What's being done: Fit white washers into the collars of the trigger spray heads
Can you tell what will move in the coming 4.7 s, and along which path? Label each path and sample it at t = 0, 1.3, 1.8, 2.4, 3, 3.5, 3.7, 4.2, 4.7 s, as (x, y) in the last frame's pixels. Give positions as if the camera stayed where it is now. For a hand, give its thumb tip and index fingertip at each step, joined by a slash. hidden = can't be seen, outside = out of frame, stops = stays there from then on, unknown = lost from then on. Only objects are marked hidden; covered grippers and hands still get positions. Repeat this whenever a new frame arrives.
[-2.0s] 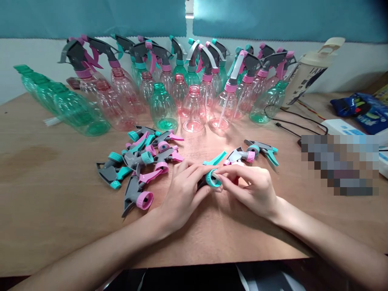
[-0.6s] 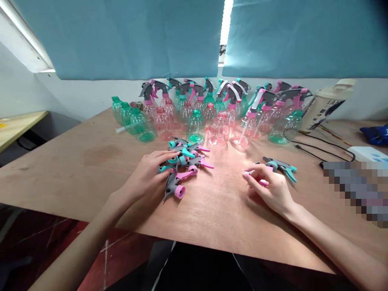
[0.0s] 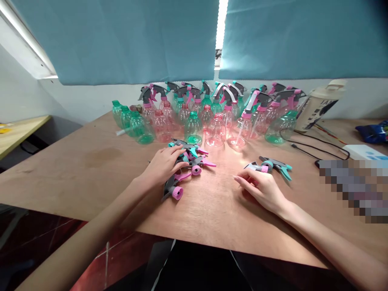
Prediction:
pink and grey spray head: (257, 168) (255, 171) (234, 177) (225, 171) (225, 172) (229, 174) stops
left hand: (188, 163)/(187, 153) (259, 175)/(255, 169) (235, 182)/(236, 171) (222, 174)/(231, 163) (223, 175)/(230, 165) (227, 178)/(237, 166) (230, 179)/(239, 169) (229, 178)/(238, 170) (230, 179)/(234, 168)
right hand: (236, 179)/(239, 184) (279, 144)/(275, 152) (253, 161)/(252, 167) (234, 184)/(233, 175) (231, 190)/(226, 173) (230, 192)/(230, 176) (230, 192)/(230, 178) (232, 183)/(228, 182) (237, 178)/(233, 174)

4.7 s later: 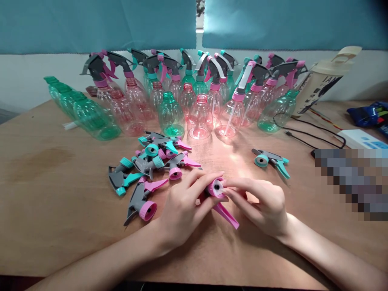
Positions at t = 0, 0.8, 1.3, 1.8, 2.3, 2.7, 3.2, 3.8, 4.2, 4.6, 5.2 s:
pink and grey spray head: (216, 192) (210, 186) (206, 183) (208, 185) (209, 187) (209, 188) (212, 194) (211, 191) (211, 193) (213, 193) (215, 196)
white washer: (218, 187) (243, 168) (220, 184) (221, 186) (227, 181) (230, 182) (212, 190) (212, 186) (212, 189) (214, 190) (216, 192)
left hand: (218, 193)/(223, 177) (216, 188)/(216, 173) (213, 187)/(211, 171) (212, 186)/(213, 173) (212, 187)/(214, 173) (214, 190)/(216, 174) (219, 196)/(218, 182) (214, 191)/(218, 171) (213, 193)/(220, 171) (213, 194)/(220, 170) (216, 195)/(222, 171)
right hand: (227, 193)/(221, 188) (249, 176)/(247, 173) (221, 187)/(227, 183) (219, 192)/(225, 191) (226, 177)/(226, 185) (228, 181)/(231, 182) (213, 187)/(211, 187) (223, 189)/(219, 186) (222, 193)/(219, 188) stops

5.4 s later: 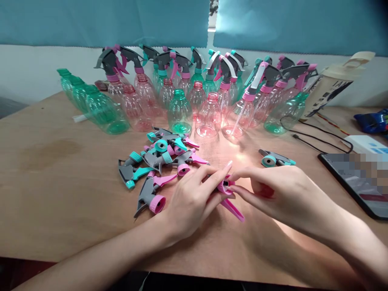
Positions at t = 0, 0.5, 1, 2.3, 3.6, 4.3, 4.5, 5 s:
pink and grey spray head: (224, 189) (218, 187) (216, 178) (235, 159) (217, 154) stops
teal and grey spray head: (276, 160) (276, 160) (276, 160) (276, 160) (230, 182) (223, 183) stops
white washer: (225, 184) (221, 179) (217, 174) hidden hidden hidden hidden hidden
white washer: hidden hidden hidden hidden (237, 178) (225, 179) stops
left hand: (225, 190)/(233, 167) (217, 181)/(225, 157) (222, 182)/(222, 170) (245, 183)/(241, 164) (231, 183)/(230, 168) (222, 183)/(227, 170) (224, 183)/(231, 168) (225, 182)/(227, 170)
right hand: (237, 186)/(232, 183) (231, 179)/(229, 187) (236, 178)/(228, 181) (283, 150)/(272, 141) (244, 189)/(240, 179) (229, 189)/(231, 167) (232, 187)/(232, 166) (254, 201)/(246, 186)

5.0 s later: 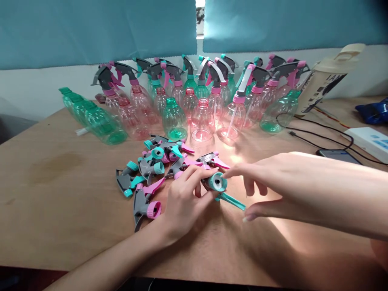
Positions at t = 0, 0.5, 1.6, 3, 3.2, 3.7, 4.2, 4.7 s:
left hand: (217, 187)/(218, 175) (216, 184)/(213, 175) (215, 184)/(217, 174) (219, 189)/(223, 178) (217, 189)/(223, 178) (215, 187)/(224, 176) (215, 185)/(218, 179) (205, 182)/(215, 181)
right hand: (243, 206)/(235, 191) (244, 231)/(221, 198) (231, 185)/(215, 183) (257, 195)/(225, 188) (260, 195)/(226, 184) (259, 199)/(222, 185) (222, 193)/(223, 187) (211, 196)/(212, 187)

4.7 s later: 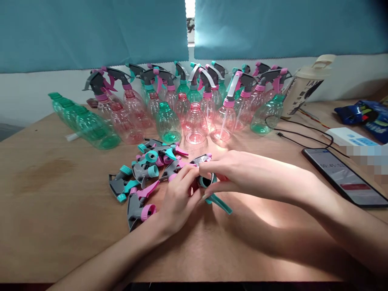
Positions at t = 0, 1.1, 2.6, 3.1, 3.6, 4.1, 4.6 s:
teal and grey spray head: (207, 184) (212, 191) (210, 188) stops
white washer: (208, 178) (218, 186) (211, 184) stops
left hand: (199, 184)/(207, 183) (211, 189)/(214, 185) (212, 189)/(215, 179) (212, 188)/(213, 177) (208, 186)/(213, 177) (211, 188)/(213, 173) (213, 188)/(216, 175)
right hand: (203, 196)/(204, 188) (218, 191)/(218, 194) (222, 182)/(223, 188) (220, 177)/(225, 185) (216, 182)/(220, 195) (222, 176)/(219, 185) (220, 175)/(219, 188)

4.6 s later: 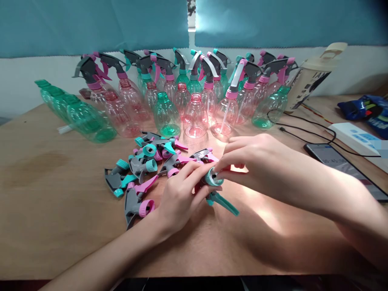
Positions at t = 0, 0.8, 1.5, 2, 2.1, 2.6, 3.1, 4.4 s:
teal and grey spray head: (212, 183) (211, 178) (213, 181) (210, 181) (206, 176) (221, 148) (185, 154) (177, 152)
white washer: (213, 177) (213, 173) (215, 177) (205, 170) (203, 168) hidden hidden hidden
pink and grey spray head: (136, 205) (136, 205) (136, 205) (136, 205) (136, 205) (136, 205) (136, 205) (152, 210)
pile of pink and teal spray heads: (147, 162) (147, 162) (147, 162) (147, 162) (147, 162) (147, 162) (142, 171) (162, 172)
left hand: (214, 183)/(217, 169) (210, 182)/(218, 166) (213, 184)/(221, 168) (214, 181)/(211, 168) (212, 178)/(207, 159) (139, 184)/(139, 167) (93, 192)/(102, 177) (156, 178)/(152, 153)
right hand: (222, 169)/(220, 183) (221, 170)/(220, 179) (220, 177)/(220, 185) (209, 177)/(209, 176) (203, 178)/(201, 164) (212, 155)/(212, 143) (196, 164)/(198, 143) (178, 187)/(179, 154)

